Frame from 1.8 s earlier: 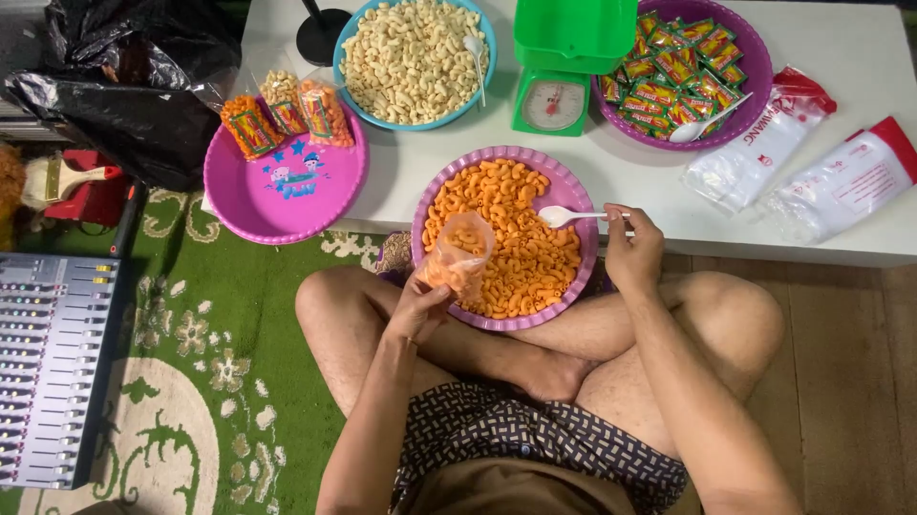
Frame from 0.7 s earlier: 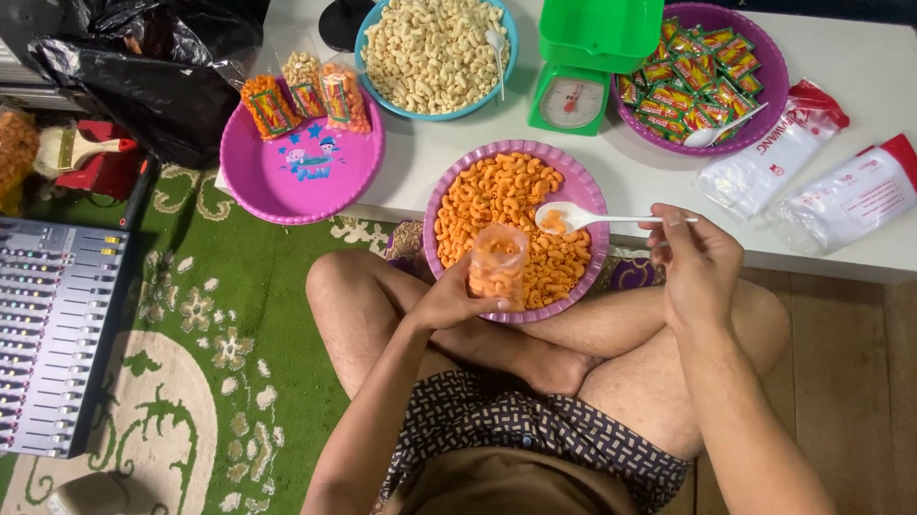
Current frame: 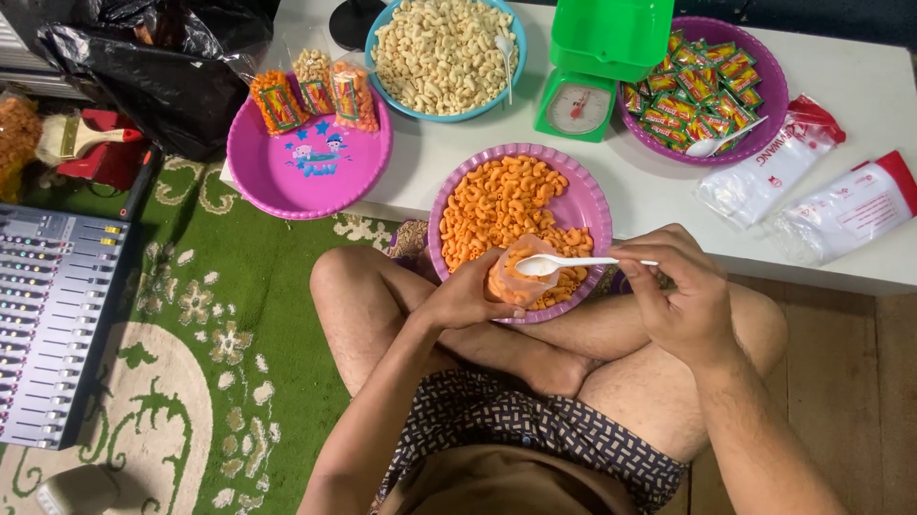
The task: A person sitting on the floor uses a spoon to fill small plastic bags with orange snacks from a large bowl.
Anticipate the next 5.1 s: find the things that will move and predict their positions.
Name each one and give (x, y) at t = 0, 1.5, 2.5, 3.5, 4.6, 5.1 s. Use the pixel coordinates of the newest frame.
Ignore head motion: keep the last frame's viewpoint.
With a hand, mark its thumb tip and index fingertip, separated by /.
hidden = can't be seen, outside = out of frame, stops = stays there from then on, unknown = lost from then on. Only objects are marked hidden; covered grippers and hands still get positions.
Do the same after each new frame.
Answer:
clear plastic bag of orange snacks: (521, 273) (480, 267) (498, 258) (521, 259) (509, 281) (524, 275)
white plastic spoon: (570, 262) (587, 215) (604, 227) (556, 248) (601, 209) (595, 215)
left hand: (525, 320)/(521, 263) (501, 289)/(477, 249) (514, 279)/(485, 244) (539, 280)/(509, 242) (522, 295)/(499, 250) (532, 295)/(515, 247)
right hand: (623, 253)/(607, 252) (624, 214)/(616, 208) (672, 228)/(660, 220) (606, 252)/(590, 247) (636, 206)/(627, 203) (574, 261)/(575, 254)

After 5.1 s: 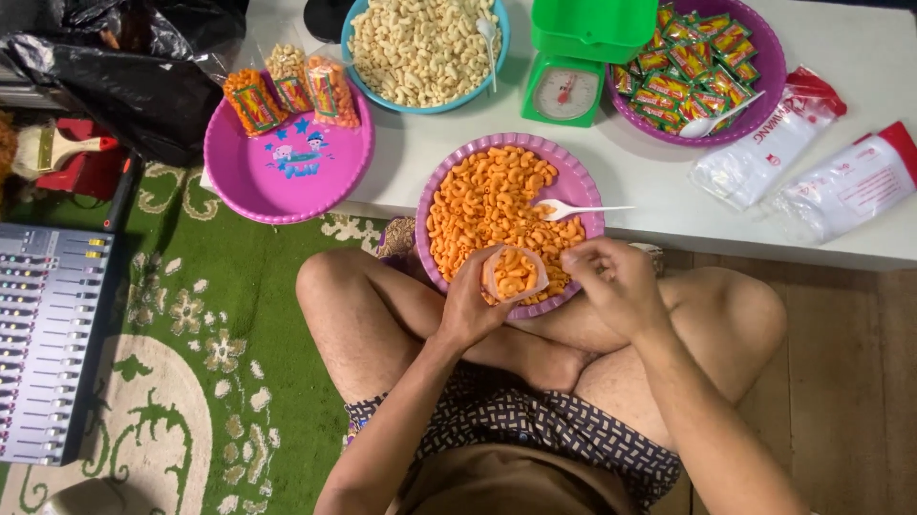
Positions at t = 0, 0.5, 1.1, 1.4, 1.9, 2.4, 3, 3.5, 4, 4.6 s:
clear plastic bag of orange snacks: (513, 275) (512, 271) (525, 253) (528, 255) (533, 253) (539, 256) (521, 261) (527, 292) (530, 291) (535, 292)
left hand: (522, 294)/(502, 246) (529, 297)/(502, 243) (501, 250)/(497, 251) (502, 251)/(496, 246) (498, 242)/(497, 245) (514, 252)/(505, 246) (515, 251)/(500, 247) (524, 282)/(536, 275) (534, 280)/(522, 281) (542, 280)/(529, 280)
right hand: (563, 259)/(564, 252) (540, 252)/(541, 251) (552, 242)/(551, 243) (560, 254)/(559, 252) (567, 250)/(563, 250) (565, 252)/(569, 241) (537, 273)/(539, 268) (550, 287)/(551, 283) (568, 293)/(572, 288) (560, 281)/(564, 289)

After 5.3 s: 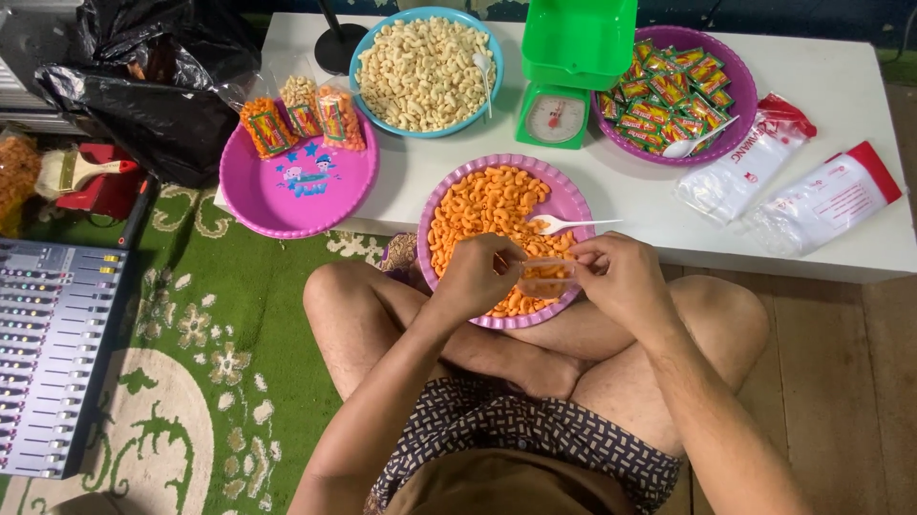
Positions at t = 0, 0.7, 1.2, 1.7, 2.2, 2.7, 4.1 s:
left hand: (516, 270)/(522, 261) (510, 257)/(517, 255) (513, 269)/(521, 262) (522, 268)/(521, 263) (516, 268)/(522, 260) (515, 278)/(517, 269) (530, 292)/(524, 265)
right hand: (577, 266)/(573, 252) (569, 267)/(567, 258) (578, 269)/(576, 265) (562, 281)/(566, 272) (545, 270)/(547, 270) (557, 272)/(562, 271) (543, 265)/(544, 259)

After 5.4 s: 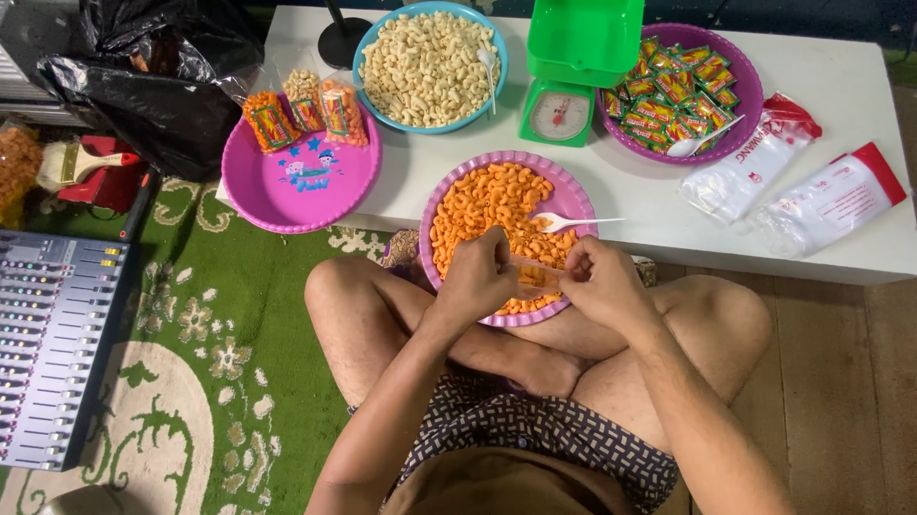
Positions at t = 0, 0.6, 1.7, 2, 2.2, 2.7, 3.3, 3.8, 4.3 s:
clear plastic bag of orange snacks: (536, 279) (549, 256) (533, 273) (532, 282) (540, 277) (541, 277) (515, 257) (542, 258) (547, 269)
left hand: (507, 273)/(505, 266) (491, 262)/(487, 240) (531, 312)/(521, 259) (531, 312)/(527, 260) (534, 308)/(523, 261) (528, 310)/(522, 263) (541, 298)/(517, 251) (545, 324)/(529, 249) (546, 258)/(535, 232)
right hand: (562, 278)/(566, 270) (569, 260)/(569, 246) (579, 273)/(561, 266) (541, 270)/(549, 268) (570, 238)/(576, 235) (579, 255)/(592, 253) (572, 289)/(582, 219) (517, 305)/(534, 258) (505, 310)/(535, 262)

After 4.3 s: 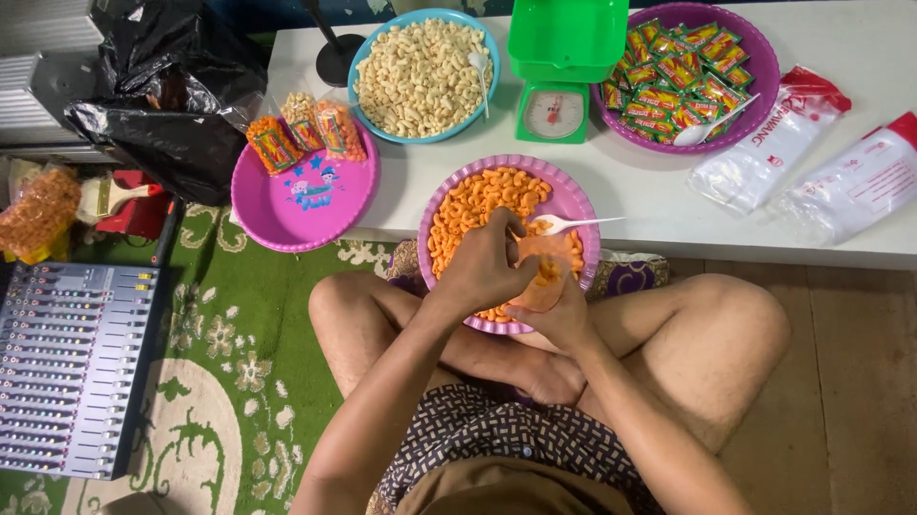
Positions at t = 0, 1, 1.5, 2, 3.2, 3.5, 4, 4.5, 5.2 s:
clear plastic bag of orange snacks: (542, 275) (527, 284) (529, 286) (547, 272) (535, 279) (533, 279) (533, 281) (539, 279) (459, 280)
left hand: (534, 266)/(522, 240) (510, 257)/(510, 243) (549, 234)/(549, 223) (547, 277)/(537, 262) (514, 269)/(501, 253) (496, 256)/(495, 256) (493, 287)/(508, 279) (527, 357)/(519, 266) (483, 304)/(451, 269)
right hand: (504, 318)/(532, 267) (509, 309)/(529, 271) (515, 316)/(529, 274) (521, 308)/(549, 259) (513, 313)/(531, 277) (510, 309)/(529, 270) (512, 313)/(531, 275) (503, 317)/(524, 282) (607, 204)/(653, 212)

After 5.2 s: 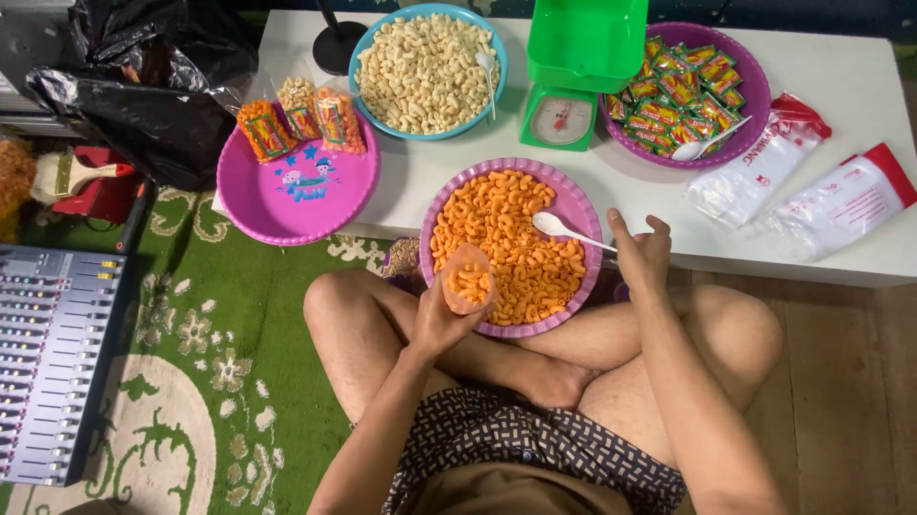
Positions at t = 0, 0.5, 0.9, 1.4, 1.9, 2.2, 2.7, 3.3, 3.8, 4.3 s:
clear plastic bag of orange snacks: (467, 280) (470, 280) (473, 281) (476, 281) (482, 278) (486, 280) (492, 281) (487, 282) (465, 276) (462, 278)
white plastic spoon: (570, 233) (568, 232) (577, 219) (575, 220) (579, 231) (545, 259) (517, 275) (506, 276) (588, 207) (562, 208)
right hand: (613, 211)/(653, 220) (605, 243)/(609, 240) (601, 231)/(604, 221) (604, 232)/(609, 222) (630, 243)/(635, 228) (601, 260)/(604, 245) (559, 288)/(550, 287) (558, 289)/(547, 290) (617, 213)/(611, 207) (583, 223)/(575, 220)

